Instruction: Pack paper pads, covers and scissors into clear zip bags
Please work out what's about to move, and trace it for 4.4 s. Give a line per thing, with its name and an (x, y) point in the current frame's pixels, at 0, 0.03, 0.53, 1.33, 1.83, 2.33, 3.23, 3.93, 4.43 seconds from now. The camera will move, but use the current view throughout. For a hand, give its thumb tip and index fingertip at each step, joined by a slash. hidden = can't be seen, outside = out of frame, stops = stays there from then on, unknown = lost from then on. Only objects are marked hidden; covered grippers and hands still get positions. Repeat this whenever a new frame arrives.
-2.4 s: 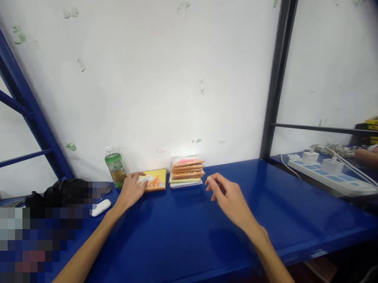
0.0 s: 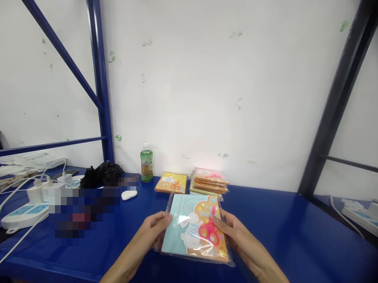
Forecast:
light blue paper pad with pig drawing: (190, 226) (190, 225) (174, 226) (161, 221) (159, 214) stops
pink paper pad with cow drawing: hidden hidden hidden hidden hidden hidden (209, 232) (205, 231) (200, 235)
orange and white rabbit cover: (206, 233) (206, 234) (185, 233) (203, 226) (200, 215) stops
pink scissors: (210, 228) (209, 228) (190, 228) (209, 226) (204, 224) stops
pink scissors: (215, 176) (215, 176) (215, 176) (215, 176) (215, 176) (215, 176) (229, 227) (221, 219) (213, 223)
clear zip bag: (195, 228) (195, 228) (239, 225) (257, 223) stops
clear zip bag: (210, 175) (210, 175) (210, 175) (210, 175) (210, 175) (210, 175) (213, 233) (210, 233) (208, 235)
right hand: (210, 215)/(202, 209) (210, 216)/(202, 210) (251, 214)/(253, 214) (210, 217)/(209, 216) (220, 208)/(219, 204) (234, 179)/(235, 193) (235, 207)/(229, 212) (225, 210)/(217, 205) (219, 210)/(214, 207)

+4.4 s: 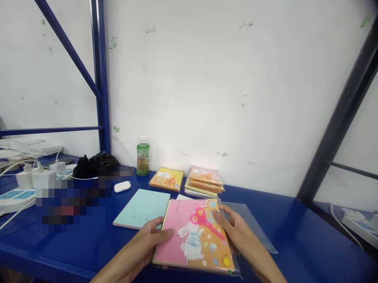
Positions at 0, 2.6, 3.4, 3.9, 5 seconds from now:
pink paper pad with cow drawing: (190, 233) hidden (123, 260) stops
orange and white rabbit cover: (208, 241) (193, 271) (193, 267) stops
pink scissors: (205, 222) (200, 247) (201, 242) stops
clear zip bag: (198, 235) (260, 241) stops
right hand: (212, 209)/(208, 206) (212, 254)/(211, 255) (219, 221)/(227, 238) (243, 201)/(248, 218) (237, 203)/(243, 220)

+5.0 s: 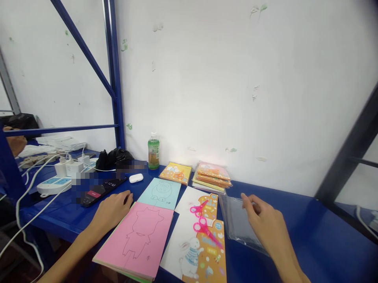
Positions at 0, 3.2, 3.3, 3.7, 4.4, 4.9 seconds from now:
pink paper pad with cow drawing: (138, 238) (169, 244) (173, 233) (190, 219) (189, 225) (187, 221)
orange and white rabbit cover: (197, 248) (204, 247) (204, 239) (212, 226) (206, 231) (198, 227)
right hand: (242, 196)/(247, 213) (204, 223)/(208, 237) (208, 219)/(206, 228) (216, 222)/(212, 217) (211, 231)/(205, 224) (202, 225)/(201, 232)

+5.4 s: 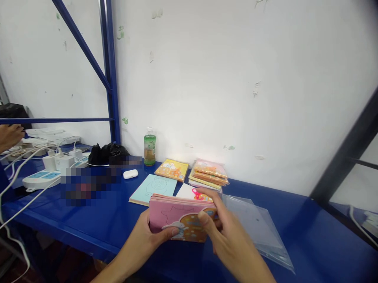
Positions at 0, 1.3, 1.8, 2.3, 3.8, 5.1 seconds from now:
pink paper pad with cow drawing: (181, 219) (184, 227) (167, 212) (160, 205) (183, 195) (167, 216)
orange and white rabbit cover: (193, 226) (197, 241) (178, 224) (173, 214) (190, 215) (163, 225)
clear zip bag: (260, 232) (244, 202) hidden hidden (188, 233) (168, 214)
left hand: (181, 225)/(181, 209) (179, 228)/(184, 208) (169, 210)/(170, 197) (161, 204)/(164, 193) (150, 206)/(134, 171) (154, 190)/(151, 192)
right hand: (198, 207)/(200, 188) (272, 199)/(267, 195) unknown

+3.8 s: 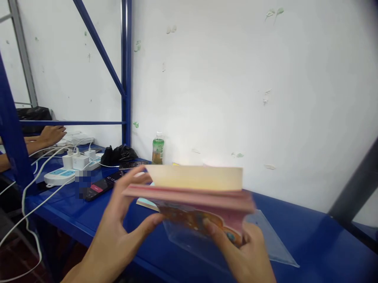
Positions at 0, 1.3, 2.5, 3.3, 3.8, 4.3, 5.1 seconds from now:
pink paper pad with cow drawing: (192, 200) (176, 220) (175, 219) (179, 221) stops
orange and white rabbit cover: (200, 222) (172, 229) (170, 230) (175, 233) (176, 235) (179, 239) (174, 236)
pink scissors: hidden hidden (233, 187) (204, 202) (201, 210) (188, 223) (176, 236)
clear zip bag: (198, 240) (177, 218) (176, 217) (180, 219) (182, 220) (182, 224) (181, 223)
left hand: (160, 209)/(147, 173) (164, 194)/(160, 195) (167, 202)/(165, 194) (163, 204)/(162, 193) (168, 212)/(173, 209) (168, 215)/(173, 220) (167, 206)/(161, 184)
right hand: (203, 219)/(201, 217) (207, 222)/(197, 214) (251, 214)/(249, 205) (231, 221)/(222, 219) (227, 224)/(218, 226) (216, 230)/(209, 240) (211, 218)/(216, 193)

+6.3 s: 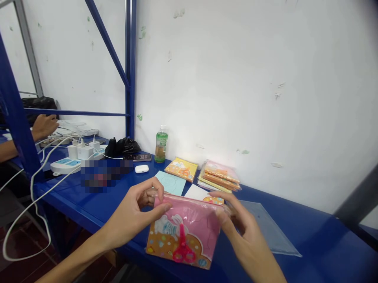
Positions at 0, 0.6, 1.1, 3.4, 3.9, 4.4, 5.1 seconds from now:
light blue paper pad with pig drawing: (170, 184) (170, 184) (170, 184) hidden hidden (174, 211) (177, 193)
pink paper pad with cow drawing: (184, 232) (173, 216) (186, 167) (186, 167) (186, 167) (186, 167) hidden
orange and white rabbit cover: (204, 197) (204, 197) (204, 197) (209, 209) (209, 210) (217, 200) (229, 204)
orange and white rabbit cover: (176, 245) (167, 229) (184, 170) (184, 170) (184, 170) (184, 170) hidden
pink scissors: (183, 245) (174, 226) (188, 168) (188, 168) (188, 168) (188, 168) hidden
clear zip bag: (184, 230) (173, 215) (186, 167) (186, 167) (186, 167) (186, 167) hidden
left hand: (172, 202)/(158, 203) (173, 179)/(172, 180) (171, 160)/(168, 156) unknown
right hand: (212, 209)/(209, 197) (235, 194)/(228, 188) (232, 196)/(226, 202) (214, 214)/(207, 209) (219, 216)/(229, 226) (225, 206)/(225, 220) (244, 198)/(237, 207)

